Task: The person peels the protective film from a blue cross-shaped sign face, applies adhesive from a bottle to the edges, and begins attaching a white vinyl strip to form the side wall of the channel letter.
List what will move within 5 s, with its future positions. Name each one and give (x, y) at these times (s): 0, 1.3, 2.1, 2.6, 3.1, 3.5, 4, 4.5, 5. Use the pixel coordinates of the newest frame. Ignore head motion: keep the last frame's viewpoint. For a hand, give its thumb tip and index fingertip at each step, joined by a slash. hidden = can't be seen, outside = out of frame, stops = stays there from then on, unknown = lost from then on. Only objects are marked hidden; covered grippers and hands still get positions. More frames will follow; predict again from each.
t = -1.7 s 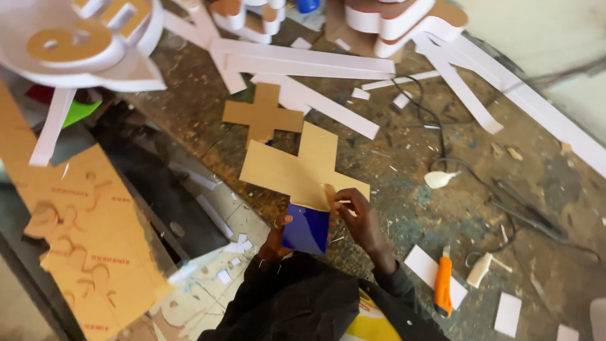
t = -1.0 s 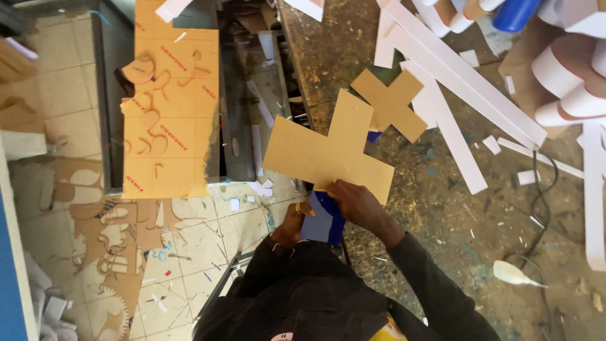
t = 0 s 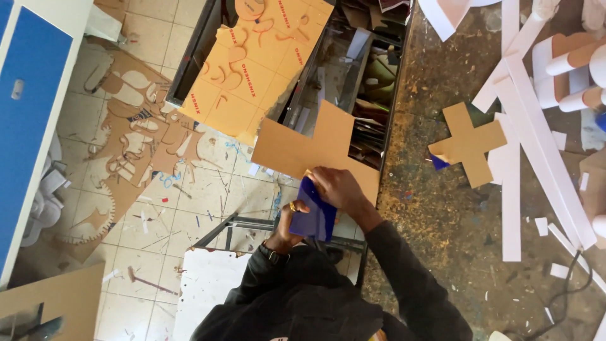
large blue acrylic cross: (324, 166) (412, 177) (407, 184) (465, 225) (439, 236) (462, 257) (462, 265) (441, 258) (442, 262)
brown protective paper film: (322, 153) (422, 159) (415, 154) (477, 192) (470, 225) (463, 229) (477, 246) (491, 267) (477, 259)
left hand: (307, 217)/(325, 203) (370, 228)/(370, 227) (357, 216)/(386, 205) (410, 266)/(447, 252) (380, 254)/(402, 238) (397, 273)/(429, 267) (403, 281)/(434, 276) (390, 268)/(385, 256) (393, 271)/(396, 264)
right hand: (305, 177)/(313, 179) (445, 201)/(445, 196) (587, 294)/(560, 285) (491, 260)/(500, 253) (488, 281)/(491, 272) (480, 279)/(474, 278) (471, 282)/(474, 284) (441, 272)/(447, 264) (427, 268)/(441, 258)

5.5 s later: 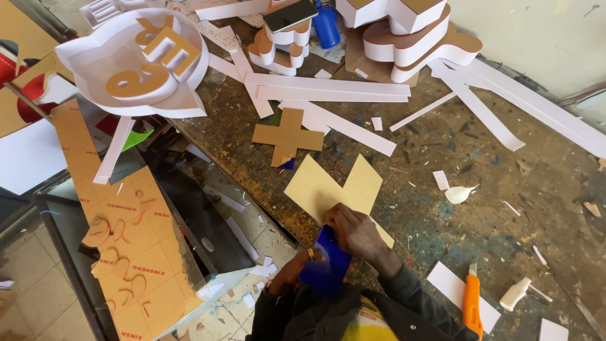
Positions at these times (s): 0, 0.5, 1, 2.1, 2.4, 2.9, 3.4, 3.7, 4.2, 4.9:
large blue acrylic cross: (343, 216) (341, 218) (343, 218) (347, 217) (357, 232) (342, 225) (344, 230) (342, 232) (293, 206) (331, 206)
brown protective paper film: (339, 197) (337, 198) (339, 198) (347, 197) (361, 207) (341, 201) (345, 205) (350, 205) (467, 191) (351, 179)
left hand: (324, 255)/(337, 257) (317, 259)/(317, 259) (325, 255)/(339, 247) (330, 268)/(345, 245) (336, 264)/(351, 248) (329, 224)/(330, 200) (325, 232)/(317, 237) (333, 231)/(324, 243) (271, 206)/(275, 206) (318, 211)/(311, 197)
right hand: (330, 220)/(327, 220) (324, 226)/(324, 220) (329, 230)/(325, 221) (335, 220)/(334, 222) (345, 223)/(348, 228) (330, 225)/(340, 212) (327, 222)/(333, 227) (347, 207)/(346, 214) (483, 202)/(477, 204) (334, 206)/(336, 206)

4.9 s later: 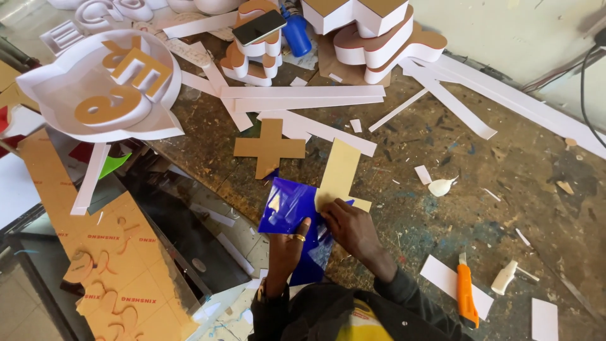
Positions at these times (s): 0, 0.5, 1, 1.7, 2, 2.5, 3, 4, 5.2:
large blue acrylic cross: (320, 214) (323, 224) (329, 223) (329, 230) (239, 224) (316, 225) (330, 226) (337, 228) (339, 229)
brown protective paper film: (336, 185) (345, 196) (348, 199) (378, 202) (507, 197) (355, 273) (359, 182) (372, 188) (372, 189)
left hand: (307, 220)/(299, 207) (314, 229)/(309, 221) (316, 227)/(310, 220) (297, 228)/(297, 227) (205, 235)/(196, 237) (289, 227)/(282, 221) (308, 231)/(304, 227) (320, 231)/(316, 225) (324, 234)/(319, 228)
right hand: (323, 214)/(325, 213) (329, 224)/(329, 221) (340, 219)/(357, 208) (397, 194)/(397, 199) (516, 201)/(506, 197) (354, 257)/(339, 259) (357, 219)/(358, 203) (351, 202)/(352, 197) (353, 206)/(354, 201)

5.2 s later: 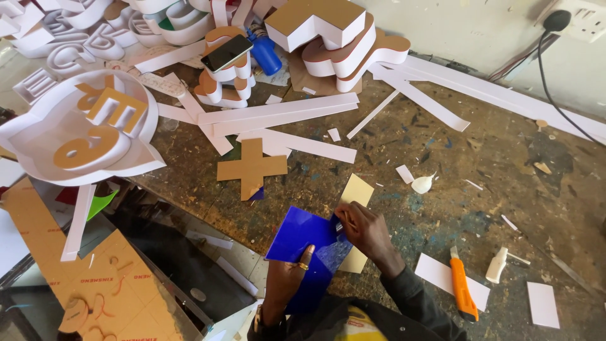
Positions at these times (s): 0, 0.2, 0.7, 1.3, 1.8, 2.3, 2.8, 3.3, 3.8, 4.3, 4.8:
large blue acrylic cross: (328, 241) (328, 243) (328, 243) (329, 245) (330, 246) (328, 244) (321, 241) (302, 241) (315, 233) (325, 238) (329, 239)
brown protective paper film: (354, 196) (355, 196) (352, 196) (356, 195) (356, 195) (359, 192) (383, 187) (483, 193) (376, 201) (367, 193) (378, 192)
left hand: (312, 248)/(308, 242) (314, 249)/(310, 242) (312, 248)/(307, 241) (316, 249)/(311, 239) (314, 250)/(309, 240) (315, 250)/(305, 241) (291, 239)/(288, 238) (271, 241)/(267, 242) (295, 238)/(291, 236) (314, 247)/(308, 244) (318, 248)/(314, 253)
right hand: (338, 215)/(338, 210) (343, 212)/(340, 214) (338, 217)/(337, 209) (341, 215)/(340, 209) (343, 213)/(343, 208) (346, 207)/(345, 199) (405, 183)/(401, 185) (513, 185)/(495, 180) (357, 201)/(367, 183) (353, 190)/(354, 185) (371, 186)/(370, 187)

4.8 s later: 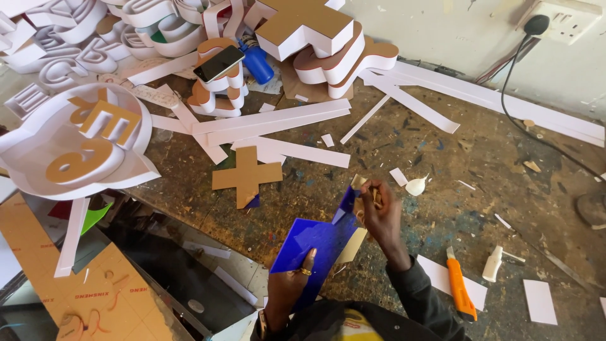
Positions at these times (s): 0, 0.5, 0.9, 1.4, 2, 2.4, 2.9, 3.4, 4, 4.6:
large blue acrylic cross: (324, 243) (321, 242) (289, 239) (304, 240) (290, 217) (300, 216) (308, 227) stops
brown protective paper film: (371, 195) (386, 201) (389, 208) (412, 193) (346, 250) (350, 236) stops
left hand: (313, 253)/(310, 258) (305, 250)/(300, 249) (261, 249)/(254, 250) (272, 247)/(268, 246) (265, 243)/(261, 239) (310, 248)/(305, 262) (315, 251)/(313, 244) (317, 251)/(315, 244) (316, 251)/(313, 242) (319, 252)/(309, 236)
right hand: (364, 190)/(363, 191) (389, 180)/(385, 182) (388, 188)/(391, 185) (426, 173)/(418, 174) (337, 229)/(334, 241) (340, 229)/(340, 235) (341, 229)/(339, 233) (343, 228)/(341, 234) (342, 230)/(343, 229) (344, 231)/(344, 228)

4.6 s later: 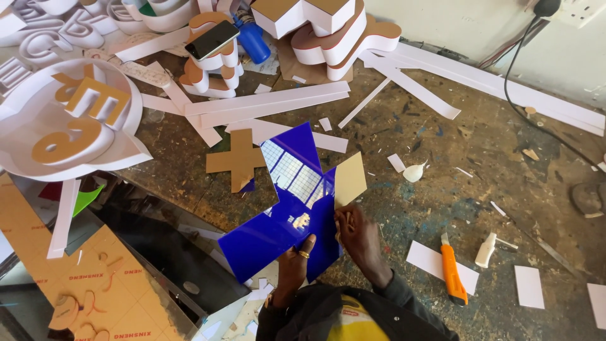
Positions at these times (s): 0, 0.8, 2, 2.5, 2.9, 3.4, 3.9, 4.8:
large blue acrylic cross: (305, 208) (299, 205) (304, 210) (301, 209) (289, 216) (257, 208) (317, 217) (359, 222)
brown protective paper film: (345, 216) (348, 218) (354, 219) (355, 207) (378, 221) (487, 260) (395, 233) (449, 244)
left hand: (313, 236)/(303, 220) (307, 236)/(306, 235) (312, 238)/(303, 251) (301, 232)/(288, 250) (287, 237)/(282, 246) (256, 235)/(263, 243) (308, 241)/(292, 251) (352, 234)/(343, 233)
right hand: (338, 215)/(339, 213) (335, 218)/(340, 215) (346, 217)/(346, 221) (341, 219)/(342, 224) (384, 211)/(385, 227) (501, 265)/(518, 237) (377, 227)/(386, 215) (463, 217)/(457, 214)

